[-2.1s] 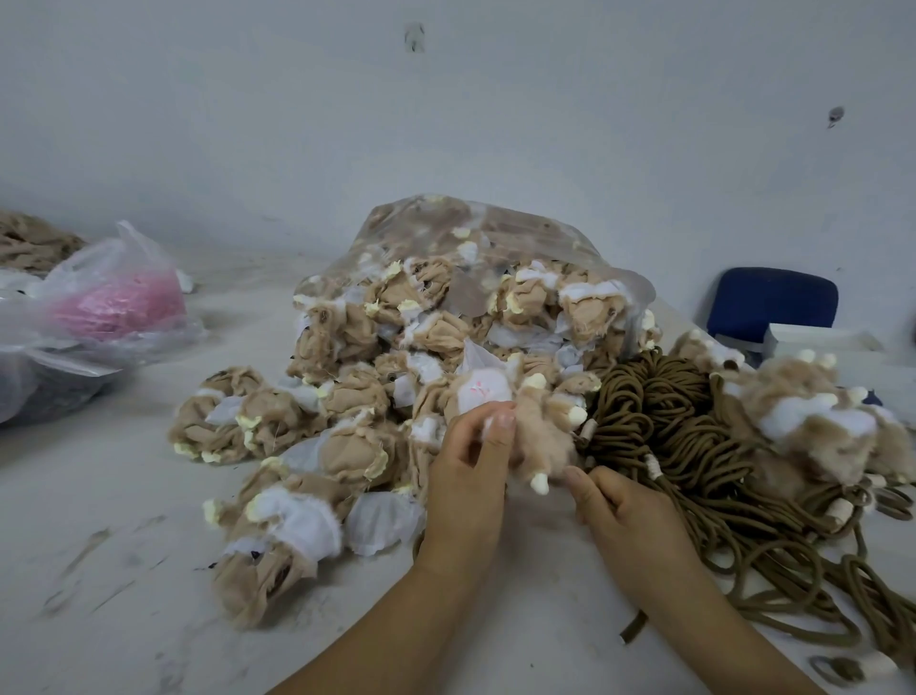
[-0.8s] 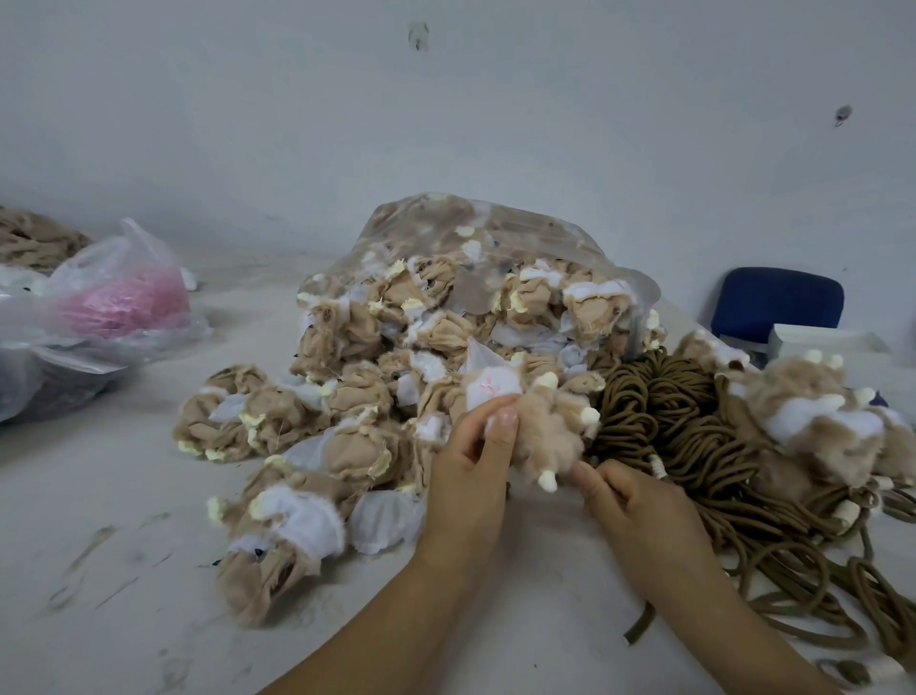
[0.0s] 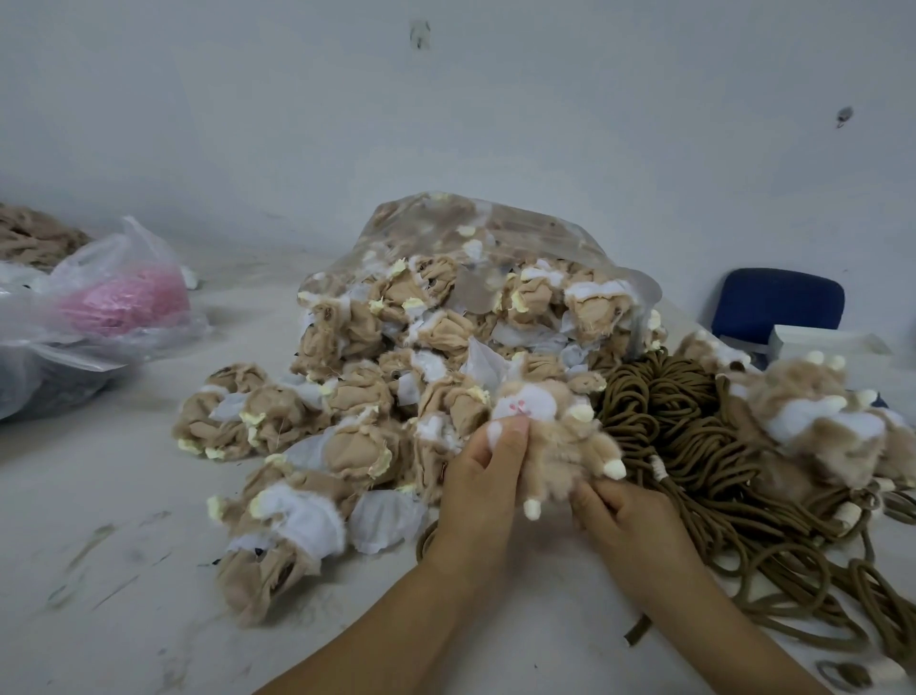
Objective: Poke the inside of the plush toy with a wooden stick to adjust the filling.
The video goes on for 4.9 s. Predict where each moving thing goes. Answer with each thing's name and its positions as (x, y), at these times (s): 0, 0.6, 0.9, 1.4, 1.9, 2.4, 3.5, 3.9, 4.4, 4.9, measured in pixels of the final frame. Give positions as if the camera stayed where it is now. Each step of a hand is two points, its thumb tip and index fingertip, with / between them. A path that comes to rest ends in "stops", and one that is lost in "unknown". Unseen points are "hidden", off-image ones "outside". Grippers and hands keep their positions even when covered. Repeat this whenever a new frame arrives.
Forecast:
tan and white plush hamster: (552, 444) (537, 434) (541, 437) (540, 441) (545, 447) (545, 454) (548, 474) (566, 481) (548, 471) (530, 463)
wooden stick: hidden hidden hidden hidden hidden hidden (658, 510) (636, 497) (609, 483) (584, 469)
left hand: (518, 418)/(541, 432) (520, 410)/(526, 401) (526, 419)/(535, 412) (528, 420)/(535, 411) (531, 423)/(538, 415) (525, 430)/(542, 416) (544, 433)/(545, 434) (557, 447)/(579, 465) (523, 420)/(562, 447) (497, 395)/(530, 431)
right hand: (569, 483)/(584, 531) (578, 480)/(605, 522) (583, 478)/(598, 516) (569, 479)/(599, 521) (585, 481)/(609, 522) (586, 487)/(584, 505) (578, 488)/(599, 517) (565, 480)/(586, 526) (568, 482)/(583, 520) (592, 474)/(584, 482)

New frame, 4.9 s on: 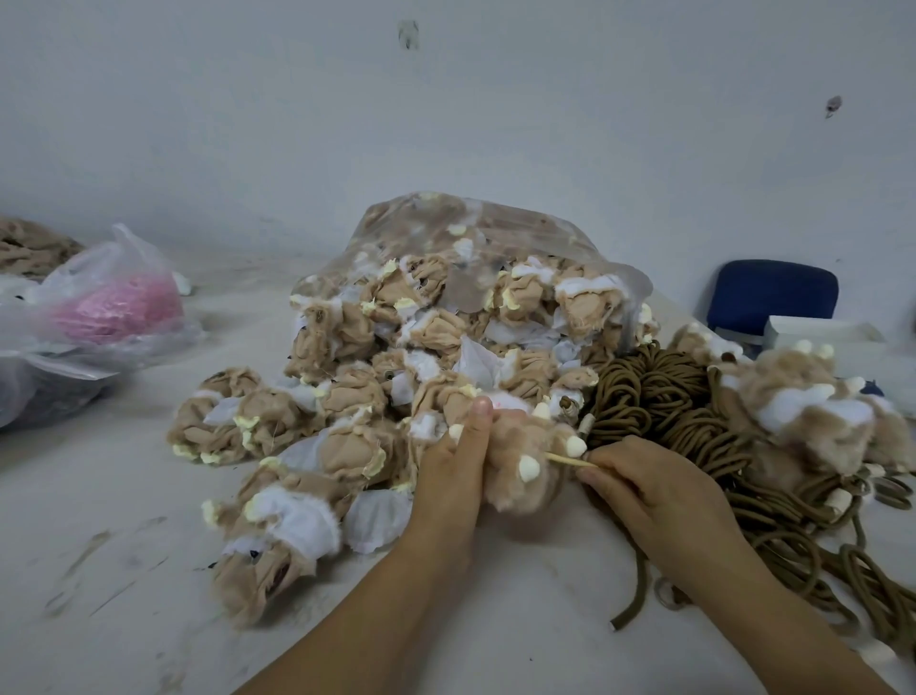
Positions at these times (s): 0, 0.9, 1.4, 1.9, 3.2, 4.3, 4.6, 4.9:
tan and white plush hamster: (521, 457) (509, 454) (519, 451) (515, 455) (533, 464) (493, 432) (505, 444) (471, 415)
wooden stick: (575, 461) (541, 478) (548, 473) (555, 470) hidden (586, 488) (594, 513) (560, 535)
left hand: (486, 391)/(521, 426) (470, 394)/(501, 401) (483, 408)/(517, 401) (465, 396)/(509, 416) (499, 409)/(537, 427) (435, 385)/(481, 402) (457, 394)/(487, 419) (420, 377)/(450, 388)
right hand: (582, 466)/(576, 475) (568, 490)/(555, 512) (546, 484)/(544, 515) (569, 480)/(577, 502) (558, 488)/(555, 504) (600, 464)/(625, 512) (590, 470)/(600, 494) (553, 513)/(574, 521)

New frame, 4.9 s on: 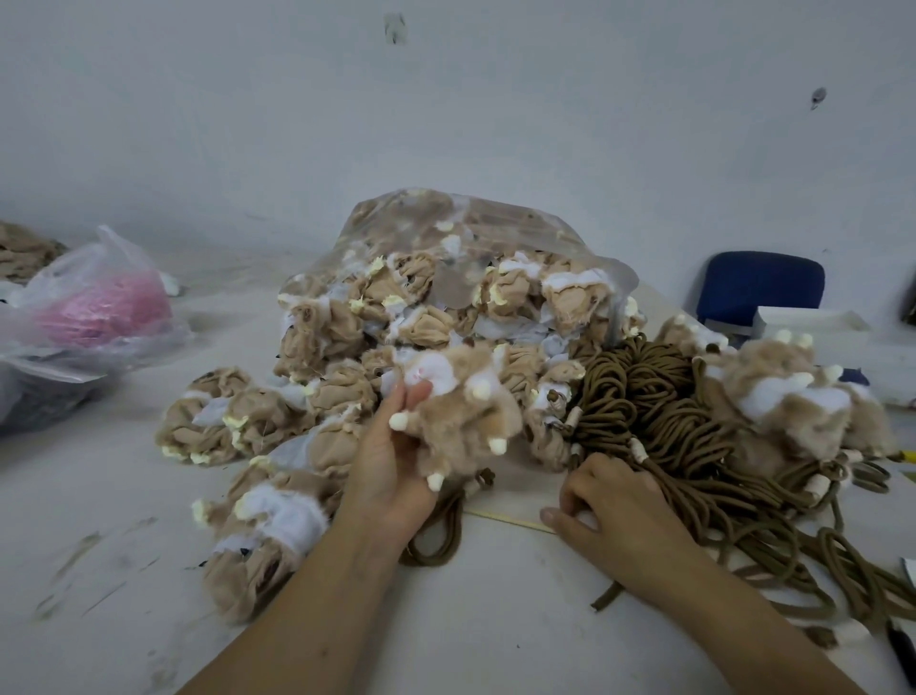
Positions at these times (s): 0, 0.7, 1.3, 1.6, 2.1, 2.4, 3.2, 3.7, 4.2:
tan and white plush hamster: (458, 411) (548, 464) (532, 475) (541, 486) (546, 499) (580, 480) (546, 496) (560, 491) (544, 488)
wooden stick: (541, 527) (577, 601) stops
left hand: (407, 375)/(436, 385) (514, 432)/(538, 443) (484, 425)/(500, 423) (519, 439)/(534, 433) (509, 422)/(540, 440) (521, 416)/(540, 428) (507, 423)/(541, 430) (552, 448)/(550, 441) (508, 435)/(534, 431)
right hand: (541, 506)/(561, 513) (579, 436)/(584, 443) (575, 467)/(571, 467) (551, 458)/(548, 459) (583, 434)/(547, 438) (630, 412)/(587, 422) (579, 434)/(550, 431) (598, 426)/(560, 428) (589, 426)/(547, 428)

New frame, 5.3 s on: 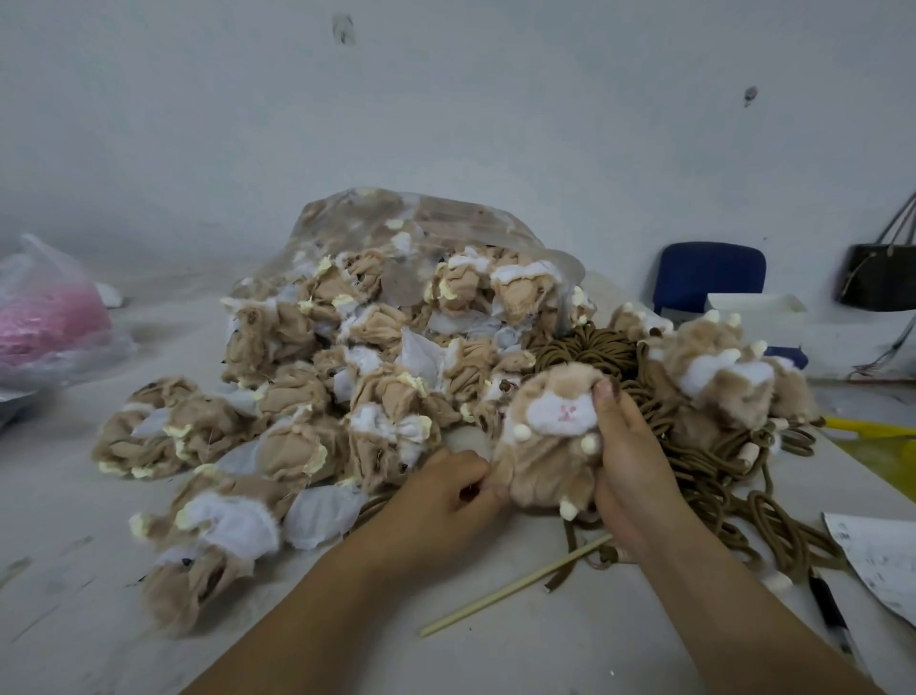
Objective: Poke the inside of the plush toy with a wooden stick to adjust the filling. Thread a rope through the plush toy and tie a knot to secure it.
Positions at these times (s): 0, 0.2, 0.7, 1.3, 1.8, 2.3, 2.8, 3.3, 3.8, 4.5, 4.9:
tan and white plush hamster: (552, 437) (548, 436) (528, 450) (492, 470) (477, 466) (478, 484) (479, 487) (488, 500) (486, 503) stops
olive rope lanyard with white wrapped end: hidden hidden hidden hidden (577, 454) (552, 459) (546, 479) (546, 491) (533, 449) (537, 452) (529, 452)
left hand: (503, 481)/(470, 506) (507, 464)/(485, 479) (501, 446)/(482, 458) (488, 425)/(483, 419) (472, 417)/(471, 400) (451, 435)/(484, 411) (479, 412)/(484, 414) (499, 432)/(495, 420) (492, 433)/(496, 439) (496, 434)/(502, 443) (487, 428)/(497, 442)
right hand: (596, 380)/(565, 376) (589, 381)/(556, 378) (564, 391)/(532, 386) (532, 401)/(518, 418) (582, 428)/(585, 423) (550, 404)/(527, 390) (531, 415)/(519, 415) (514, 428)/(508, 416) (498, 446)/(487, 410) (501, 455)/(502, 424) (488, 457)/(489, 410)

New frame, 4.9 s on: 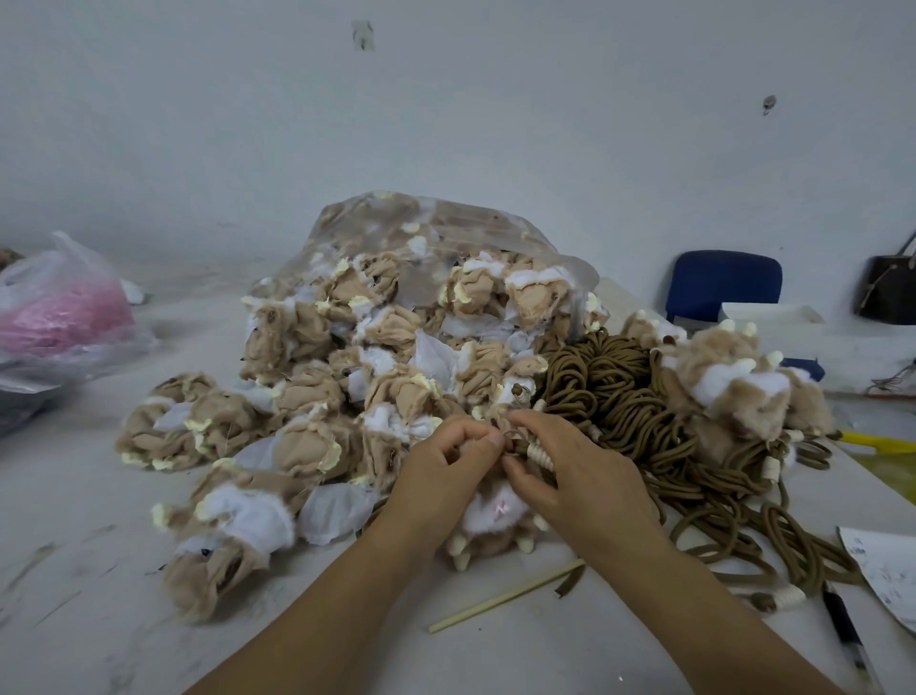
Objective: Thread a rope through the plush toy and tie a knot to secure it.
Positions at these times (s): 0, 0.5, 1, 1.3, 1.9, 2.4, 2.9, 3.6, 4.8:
olive rope lanyard with white wrapped end: (541, 456) (534, 458) (545, 457) (552, 487) (568, 557) hidden hidden hidden hidden
left hand: (500, 431)/(510, 445) (498, 436)/(507, 447) (504, 438)/(520, 417) (496, 429)/(520, 427) (510, 436)/(520, 436) (508, 442)/(512, 450) (510, 437)/(506, 435) (506, 444)/(503, 443) (498, 427)/(507, 423)
right hand: (500, 459)/(502, 413) (503, 460)/(506, 430) (521, 444)/(513, 431) (527, 445)/(503, 429) (525, 436)/(514, 444) (520, 441)/(511, 443) (523, 434)/(511, 432) (523, 433)/(497, 418) (510, 429)/(496, 430)

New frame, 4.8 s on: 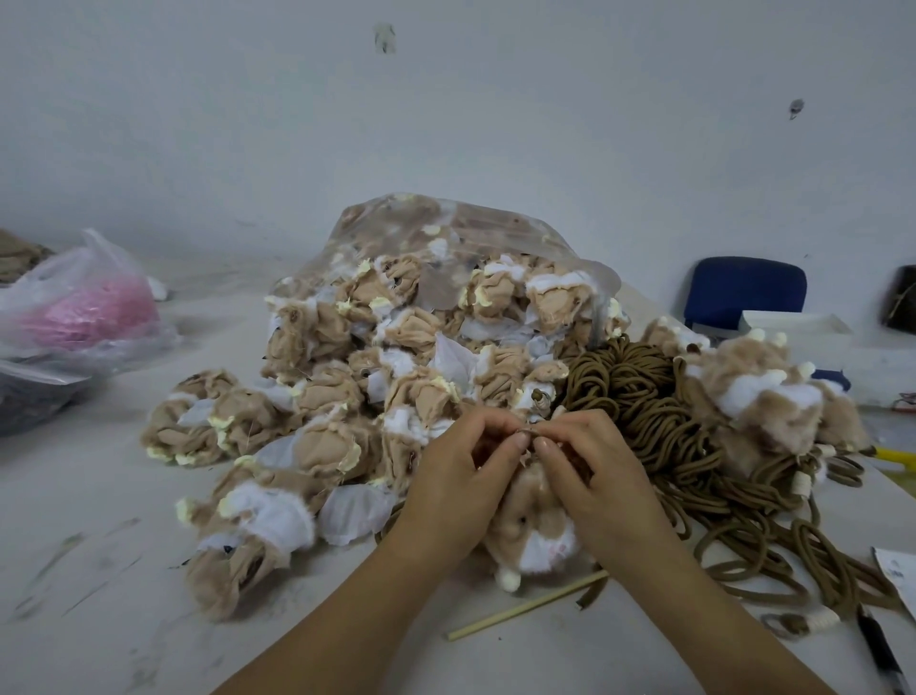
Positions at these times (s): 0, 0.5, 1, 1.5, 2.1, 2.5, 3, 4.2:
olive rope lanyard with white wrapped end: hidden (548, 472) hidden hidden (559, 457) (551, 462) (549, 463) (557, 458)
left hand: (521, 434)/(531, 430) (524, 448)/(538, 444) (523, 445)/(543, 437) (526, 442)/(546, 432) (531, 441)/(534, 441) (527, 437)/(532, 453) (531, 445)/(533, 462) (525, 433)/(532, 443)
right hand: (533, 436)/(518, 436) (551, 445)/(510, 441) (549, 447)/(546, 477) (548, 447)/(534, 466) (532, 452)/(530, 439) (527, 455)/(520, 422) (530, 468)/(518, 444) (535, 451)/(530, 427)

